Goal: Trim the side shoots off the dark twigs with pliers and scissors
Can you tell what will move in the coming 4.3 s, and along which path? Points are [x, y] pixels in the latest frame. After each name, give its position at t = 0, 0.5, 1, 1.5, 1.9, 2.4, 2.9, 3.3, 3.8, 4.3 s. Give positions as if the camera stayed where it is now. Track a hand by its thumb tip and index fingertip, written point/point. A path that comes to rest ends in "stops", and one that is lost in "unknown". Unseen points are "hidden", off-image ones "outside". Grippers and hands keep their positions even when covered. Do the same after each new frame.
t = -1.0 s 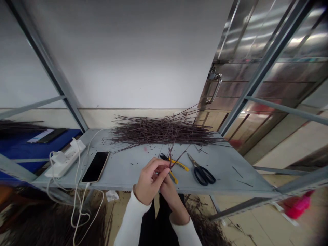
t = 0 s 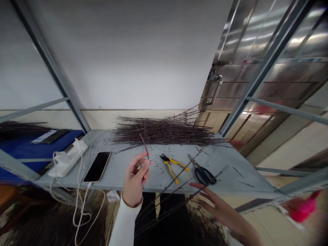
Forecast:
black-handled scissors: [201, 172] [199, 171] [212, 167] [248, 209] [223, 194] [209, 185] [185, 184] [184, 182] [166, 182] [163, 186]
curved dark twig: [148, 157] [150, 158] [151, 158] [154, 158] [152, 160] [153, 159] [155, 159] [153, 159] [149, 162] [148, 163]
left hand: [150, 160]/[148, 155] [153, 164]/[151, 158] [152, 163]/[151, 158] [158, 166]/[157, 162] [153, 166]/[154, 160] [153, 165]/[156, 158] [154, 167]/[155, 154] [153, 166]/[154, 154] [148, 170]/[151, 160] [147, 171]/[151, 164]
right hand: [200, 199]/[192, 185] [201, 176]/[204, 174] [214, 171]/[216, 167] [251, 199]/[240, 202] [221, 196]/[211, 195] [209, 185]/[206, 186] [192, 202]/[185, 187] [193, 196]/[179, 178] [174, 194]/[170, 185] [168, 197]/[168, 189]

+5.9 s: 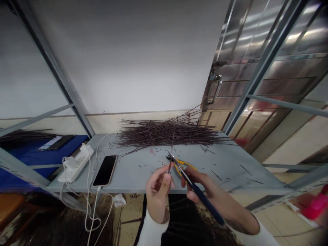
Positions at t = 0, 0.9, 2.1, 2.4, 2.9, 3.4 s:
black-handled scissors: [191, 183] [214, 181] [211, 180] [205, 171] [209, 177] [209, 173]
curved dark twig: [170, 165] [185, 168] [189, 175] [185, 173] [183, 169] [182, 165]
left hand: [168, 173]/[170, 165] [178, 181]/[185, 169] [187, 181]/[192, 175] [185, 180]/[189, 175] [176, 180]/[183, 167] [175, 180]/[182, 167]
right hand: [186, 192]/[185, 186] [201, 185]/[211, 180] [199, 183]/[201, 174] [195, 171]/[200, 167] [194, 179]/[204, 173] [198, 171]/[211, 171]

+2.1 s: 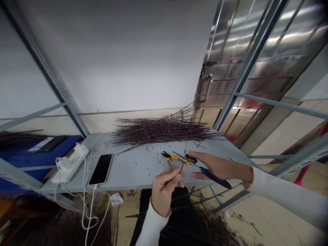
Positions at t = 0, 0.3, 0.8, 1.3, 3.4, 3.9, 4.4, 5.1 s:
black-handled scissors: [200, 168] [195, 161] [198, 166] [199, 163] hidden [207, 161] [205, 159] [205, 159]
yellow-handled pliers: [172, 159] [172, 159] [172, 159] [172, 159] [172, 159] [172, 159] [174, 159] [197, 140]
curved dark twig: [182, 167] [178, 165] [177, 163] [176, 159] [165, 158] stops
left hand: [180, 173]/[184, 167] [178, 172]/[183, 168] [171, 173]/[177, 161] [169, 173]/[176, 161] [165, 171]/[166, 160] stops
right hand: [191, 174]/[193, 166] [188, 164]/[193, 160] [187, 171]/[196, 165] [190, 164]/[202, 163] unknown

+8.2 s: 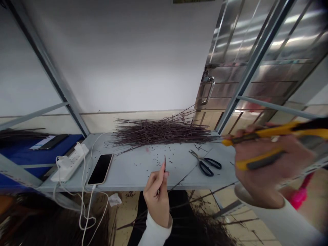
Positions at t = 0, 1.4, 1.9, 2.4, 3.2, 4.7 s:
yellow-handled pliers: [277, 140] [170, 164] stops
small bunch of dark twigs: [179, 204] [179, 204] [179, 204] [188, 237] [157, 242] [141, 183]
curved dark twig: [165, 165] [160, 167] [151, 165] [149, 169] [144, 174] [141, 166]
left hand: [166, 177]/[164, 165] [161, 177]/[159, 165] [153, 172]/[149, 161] [152, 178]/[146, 165] [147, 183]/[141, 169] [143, 173]/[138, 163]

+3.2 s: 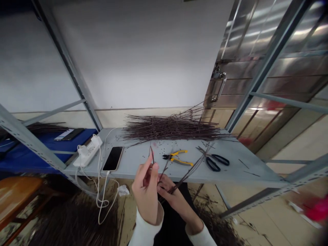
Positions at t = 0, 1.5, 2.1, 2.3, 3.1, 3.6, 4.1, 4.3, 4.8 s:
black-handled scissors: [212, 159] [212, 159] [212, 159] [212, 159] [212, 159] [212, 159] [211, 159] [212, 158] [194, 146]
small bunch of dark twigs: [167, 186] [153, 160] [154, 162] [154, 159] [168, 158] [193, 188] stops
curved dark twig: [153, 158] [151, 152] [148, 150] hidden hidden hidden hidden hidden hidden
dark twig with thin side shoot: hidden [149, 142] [159, 140] [161, 143] [159, 143] [160, 144] [156, 151] [155, 153] [158, 153]
left hand: [157, 164]/[151, 155] [152, 157]/[148, 150] [156, 150]/[156, 147] [154, 149]/[152, 141] [164, 147]/[165, 148] [167, 147]/[167, 143] [164, 151]/[165, 148] [163, 153]/[165, 151] [167, 155]/[172, 154]
right hand: [158, 187]/[154, 178] [145, 164]/[144, 168] [147, 165]/[145, 167] [150, 158]/[149, 159] [162, 157]/[159, 159] [205, 182]/[198, 170] [212, 162]/[211, 158] [214, 160]/[215, 157] [187, 148]/[191, 146]

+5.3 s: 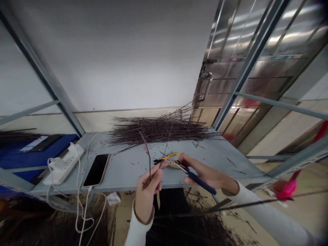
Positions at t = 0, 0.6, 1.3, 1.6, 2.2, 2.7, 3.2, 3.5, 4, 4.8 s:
black-handled scissors: [190, 174] [186, 174] [190, 178] [190, 178] [191, 176] [193, 173] [196, 158] [200, 157] stops
yellow-handled pliers: [167, 161] [167, 161] [167, 161] [167, 161] [167, 161] [167, 161] [167, 161] [168, 161] [172, 159] [179, 165]
dark twig with thin side shoot: [150, 167] [152, 168] [170, 169] [172, 169] [168, 164] [153, 164] [152, 168] [154, 166] [152, 167] [157, 165]
left hand: [161, 169]/[164, 164] [164, 172]/[165, 165] [160, 174]/[166, 164] [161, 178]/[166, 164] [166, 171]/[173, 168] [160, 164]/[163, 163] [164, 170]/[166, 166] [165, 169]/[164, 170] [163, 171]/[162, 175] [165, 170]/[165, 175]
right hand: [182, 180]/[180, 169] [177, 177]/[183, 168] [178, 179]/[188, 172] [178, 178]/[191, 173] [179, 175]/[187, 168] [185, 177]/[190, 168] [197, 159]/[198, 157] [176, 171]/[172, 154] [177, 166]/[174, 157] [181, 172]/[179, 166]

